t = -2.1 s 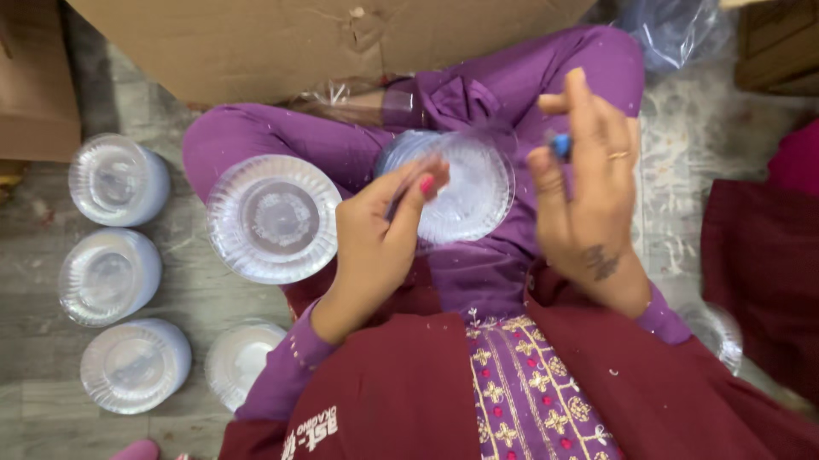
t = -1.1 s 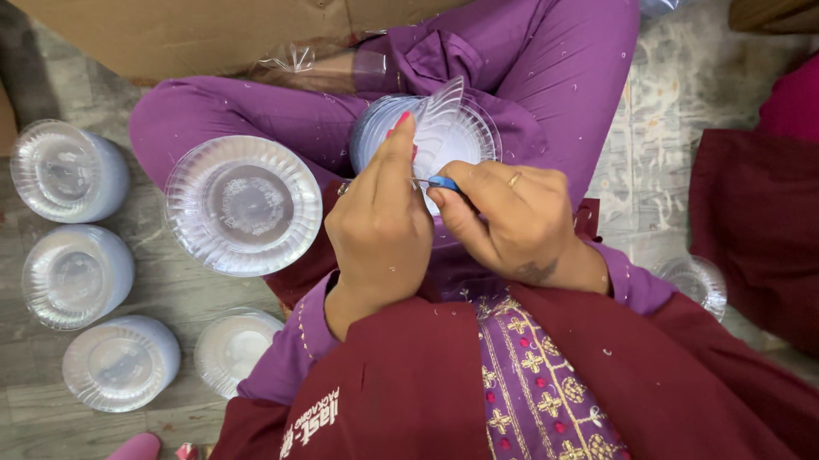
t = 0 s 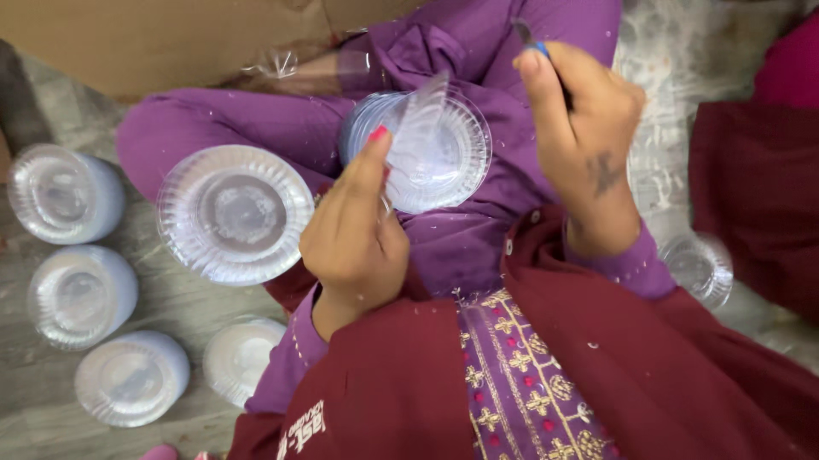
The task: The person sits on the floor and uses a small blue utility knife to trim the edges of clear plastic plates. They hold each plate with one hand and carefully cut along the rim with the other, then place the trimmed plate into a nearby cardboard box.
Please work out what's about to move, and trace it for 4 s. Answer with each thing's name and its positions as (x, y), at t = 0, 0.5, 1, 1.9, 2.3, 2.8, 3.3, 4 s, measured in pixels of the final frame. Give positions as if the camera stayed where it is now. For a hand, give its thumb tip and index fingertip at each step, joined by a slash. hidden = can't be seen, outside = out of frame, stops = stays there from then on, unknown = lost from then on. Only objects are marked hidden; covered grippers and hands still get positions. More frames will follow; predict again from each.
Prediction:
small blue utility knife: (540, 51) (478, 153) (478, 89) (490, 86) (520, 162) (502, 180) (503, 144) (485, 193)
clear fluted plastic plate: (412, 143) (411, 155) (458, 226) (390, 218) (410, 221) (394, 203) (370, 179) (352, 166)
left hand: (371, 187)/(377, 140) (364, 193)/(375, 154) (431, 253)/(438, 238) (389, 249)/(367, 235) (392, 258)/(392, 247) (378, 228)/(392, 217) (382, 208)/(394, 189) (365, 205)/(389, 183)
right hand: (513, 39)/(517, 45) (474, 157)/(470, 137) (476, 77)/(477, 78) (503, 94)/(478, 104) (534, 164)/(508, 158) (499, 183)/(493, 159) (504, 135)/(493, 154) (481, 215)/(486, 204)

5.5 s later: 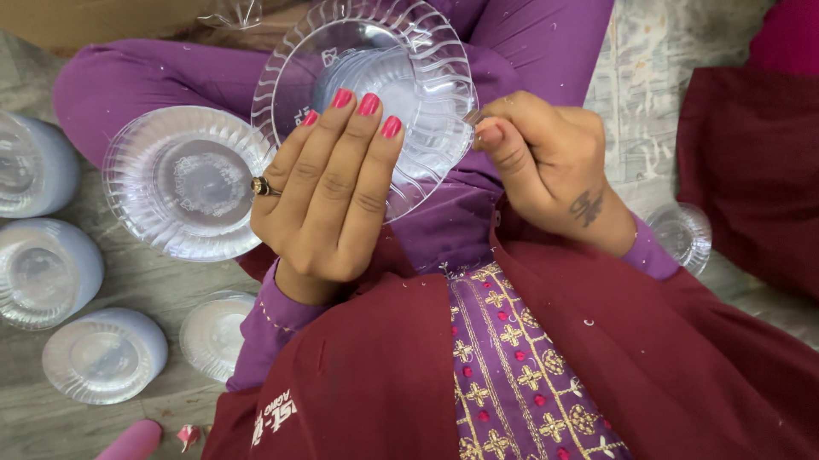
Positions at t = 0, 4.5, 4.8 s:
small blue utility knife: (475, 123) hidden (576, 98)
clear fluted plastic plate: (365, 109) (368, 188) (370, 192)
left hand: (371, 139)/(391, 114) (320, 145)/(320, 142) (359, 211)/(337, 194)
right hand: (483, 124)/(480, 127) (644, 78)/(616, 76) (472, 230)/(475, 202)

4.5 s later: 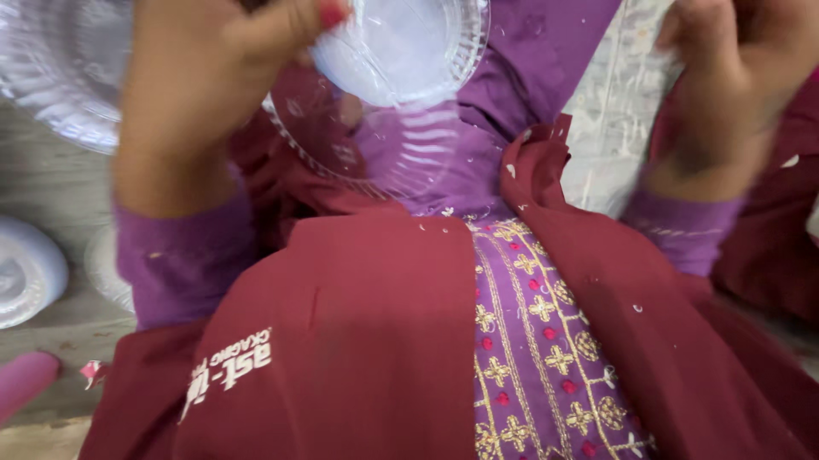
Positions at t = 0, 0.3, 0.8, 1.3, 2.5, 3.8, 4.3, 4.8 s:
small blue utility knife: hidden (679, 20) (559, 55) (595, 34) (537, 75) outside hidden hidden
clear fluted plastic plate: (362, 102) (386, 89) (434, 111) (453, 103) (121, 38) (144, 31) stops
clear fluted plastic plate: (399, 23) (399, 23) (399, 23) (399, 23) (430, 22) (389, 63) (414, 93) (420, 97)
left hand: (304, 25)/(305, 18) (363, 117)/(333, 84) (461, 126)/(445, 106) (463, 126)/(447, 107) (24, 19)/outside outside (448, 21)/(445, 18) (459, 28)/(453, 27)
right hand: (779, 6)/(725, 5) (490, 181)/(498, 147) (495, 70)/(509, 63) (541, 51)/(542, 65) (487, 61)/(489, 52) outside outside outside

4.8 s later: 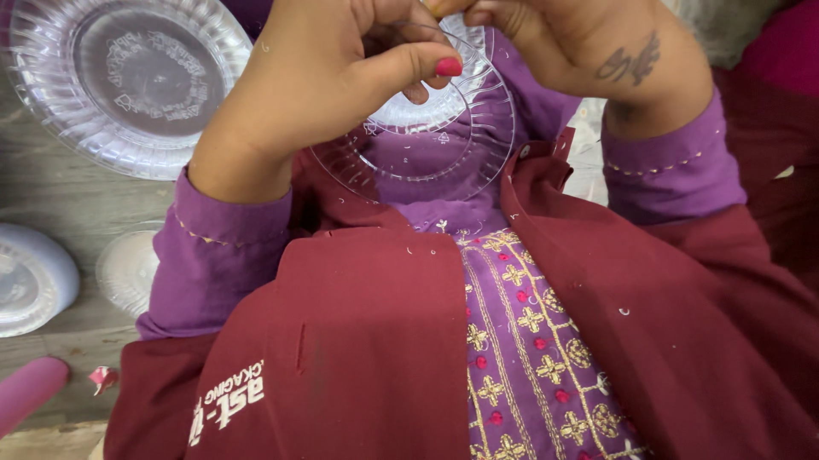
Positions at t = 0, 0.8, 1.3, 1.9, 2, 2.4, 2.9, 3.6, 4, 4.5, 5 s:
small blue utility knife: hidden (495, 85) (484, 123) (475, 160) (501, 119) outside (440, 51) hidden hidden hidden (492, 92)
clear fluted plastic plate: (412, 112) (401, 124) (405, 138) (336, 110) (349, 102) (408, 27) (382, 17) (413, 80) (397, 70) (422, 51) (418, 21)
left hand: (444, 54)/(439, 53) (427, 78)/(426, 82) (420, 92)/(419, 94) (309, 6)/(316, 19) (297, 5)/(303, 14) (336, 13)/outside (341, 48)/outside (356, 83)/(382, 29) (362, 78)/(379, 18) (357, 93)/(378, 40) (338, 94)/(373, 29)
right hand: (503, 4)/(469, 14) (502, 100)/(480, 103) (478, 134)/(470, 132) (464, 171)/(464, 163) (499, 128)/(495, 122) outside (442, 57)/outside (483, 0)/outside (444, 43)/(440, 2) (463, 82)/(456, 33) (483, 71)/outside

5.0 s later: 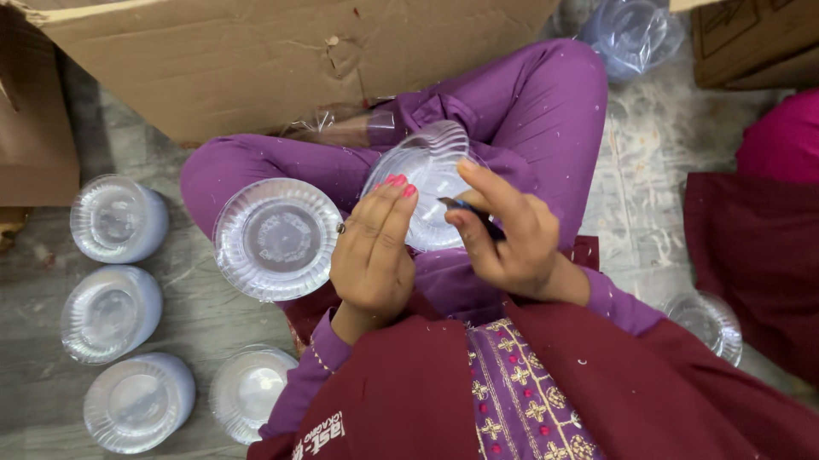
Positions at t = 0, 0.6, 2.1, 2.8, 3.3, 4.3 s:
small blue utility knife: (471, 211) (511, 186) (514, 188) (446, 214) (454, 209) (534, 202)
clear fluted plastic plate: (417, 185) (406, 178) (445, 239) (424, 195) (435, 186) (403, 199)
left hand: (386, 224)/(401, 190) (465, 247)/(438, 184) (439, 245)/(390, 246) (423, 228)/(422, 193) (434, 222)/(425, 196) (431, 242)/(447, 210)
right hand: (465, 201)/(480, 156) (475, 176)/(476, 128) (484, 191)/(480, 178) (444, 221)/(445, 185) (451, 219)/(453, 185) (535, 207)/(542, 169)

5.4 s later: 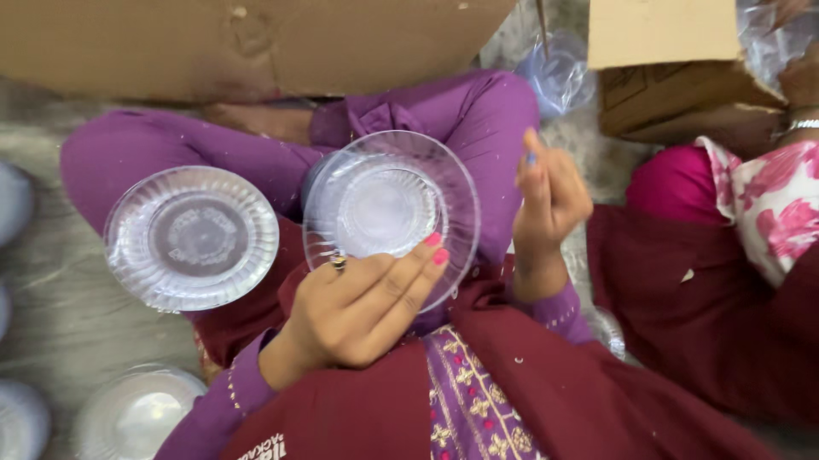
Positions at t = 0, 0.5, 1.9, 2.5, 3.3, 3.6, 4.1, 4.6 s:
small blue utility knife: (531, 160) (500, 199) (504, 197) (499, 236) (431, 225) (467, 214) (447, 232) (463, 235)
clear fluted plastic plate: (392, 222) (412, 236) (397, 225) (412, 248) (389, 184) (372, 181) (356, 179) (362, 170)
left hand: (413, 272)/(438, 249) (417, 283)/(446, 264) (417, 279)/(430, 260) (396, 245)/(384, 176) (341, 224)/(371, 180) (343, 221)/(363, 184) (339, 228)/(360, 191) (346, 241)/(365, 211)
right hand: (526, 168)/(523, 138) (502, 213)/(499, 176) (509, 207)/(470, 171) (449, 223)/(445, 201) (437, 221)/(435, 211) (468, 222)/(464, 194) (429, 238)/(452, 209) (457, 224)/(475, 198)

